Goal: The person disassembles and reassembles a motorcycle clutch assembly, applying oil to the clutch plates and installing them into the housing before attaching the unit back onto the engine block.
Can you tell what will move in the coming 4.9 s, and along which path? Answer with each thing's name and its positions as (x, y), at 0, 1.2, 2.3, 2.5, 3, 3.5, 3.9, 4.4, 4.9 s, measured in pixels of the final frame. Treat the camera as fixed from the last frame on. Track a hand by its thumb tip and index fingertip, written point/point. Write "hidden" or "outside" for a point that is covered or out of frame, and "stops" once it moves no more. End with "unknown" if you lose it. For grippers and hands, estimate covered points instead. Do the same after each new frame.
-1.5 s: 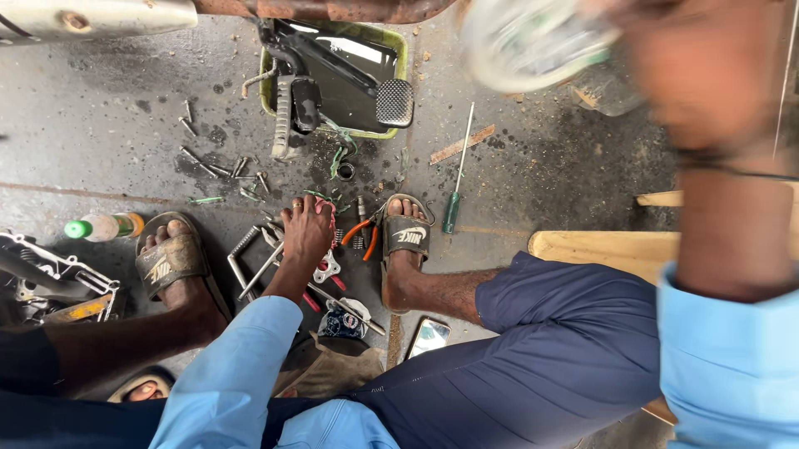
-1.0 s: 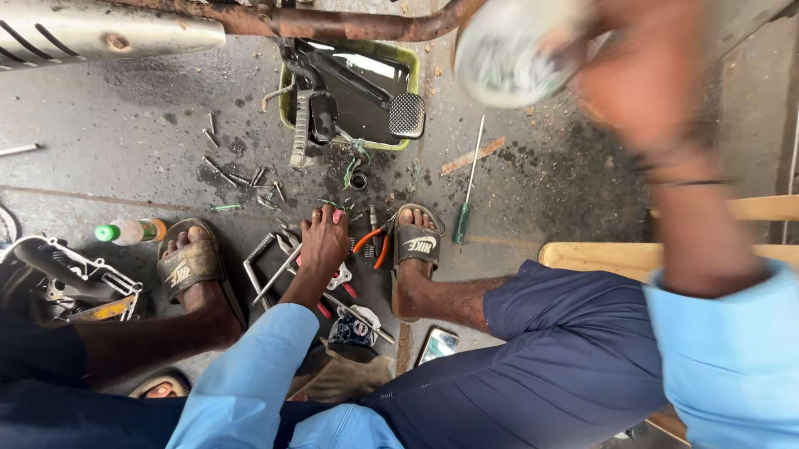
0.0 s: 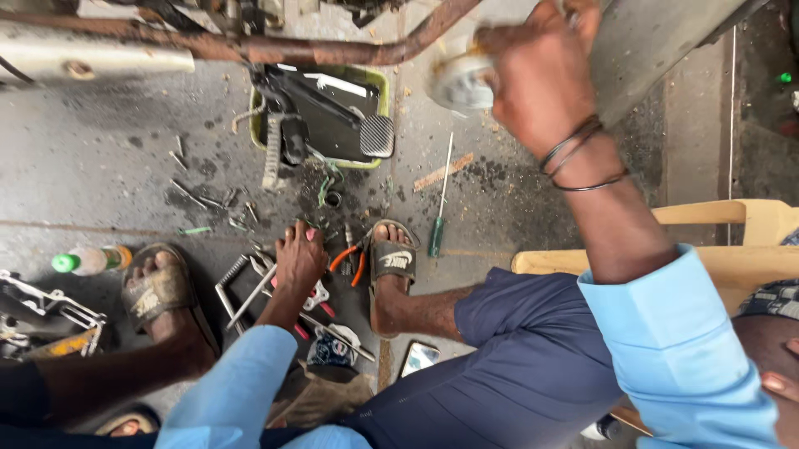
round silver clutch hub with stacked friction plates: (467, 80) (418, 78) (290, 122) (300, 114) (298, 128) (299, 117) (303, 56) (321, 47) (328, 74)
left hand: (322, 253)/(316, 238) (414, 128)/(403, 86) (321, 111)/(312, 127) (306, 100)/(325, 120) (301, 119)/(323, 126) (293, 141)/(294, 153) (292, 95)/(299, 99) (326, 110)/(326, 84) (347, 144)/(345, 118)
right hand: (524, 71)/(524, 58) (435, 62)/(450, 20) (306, 202)/(313, 184) (292, 197)/(308, 172) (321, 175)/(318, 166) (322, 136)/(323, 139) (317, 73)/(329, 95) (352, 36)/(373, 48) (321, 42)/(349, 22)

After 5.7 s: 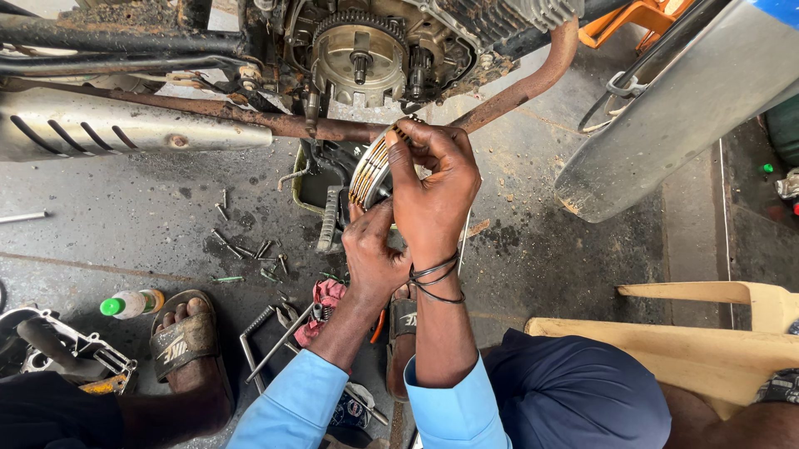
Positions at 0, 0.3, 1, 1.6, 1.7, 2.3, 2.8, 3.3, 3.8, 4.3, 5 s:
round silver clutch hub with stacked friction plates: (387, 168) (387, 169) (364, 142) (358, 123) (359, 110) (363, 92) (357, 87) (357, 82) (356, 77) (353, 78) (354, 84)
left hand: (423, 228)/(403, 200) (427, 230)/(404, 203) (362, 197)/(373, 175) (361, 148)/(350, 157) (358, 135)/(351, 145) (353, 108)/(349, 121) (356, 92)/(348, 119) (360, 73)/(349, 98) (344, 73)/(347, 107) (360, 74)/(353, 91) (346, 78)/(345, 115)
right hand: (392, 139)/(403, 128) (388, 137)/(403, 126) (390, 157)/(394, 133) (379, 132)/(380, 151) (384, 122)/(381, 141) (397, 110)/(384, 127) (389, 104)/(377, 127) (392, 106)/(377, 121) (381, 95)/(368, 118) (387, 102)/(366, 109) (383, 102)/(362, 113)

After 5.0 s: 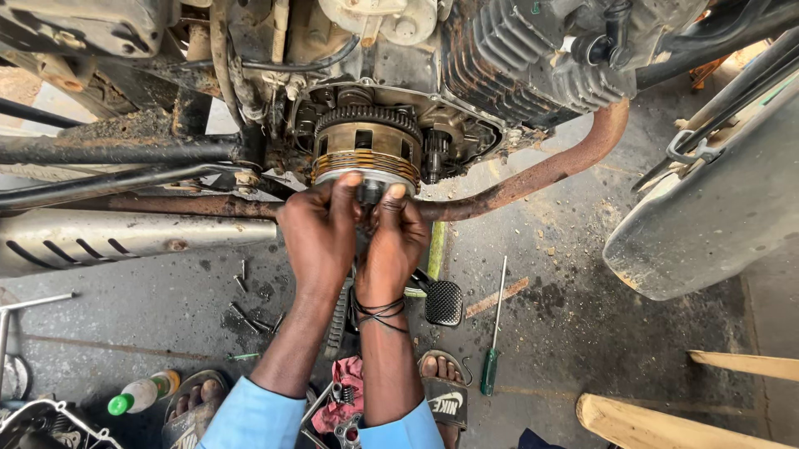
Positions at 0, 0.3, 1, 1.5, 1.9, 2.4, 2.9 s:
left hand: (354, 173)/(356, 208) (329, 174)/(357, 201) (321, 175)/(352, 204) (385, 185)/(372, 201) (377, 176)/(369, 203) (389, 176)/(373, 189) (383, 176)/(353, 204)
right hand: (399, 190)/(376, 201) (374, 175)/(367, 201) (361, 172)/(365, 192) (395, 197)/(377, 187) (396, 193)/(375, 196) (396, 186)/(369, 188) (391, 191)/(364, 188)

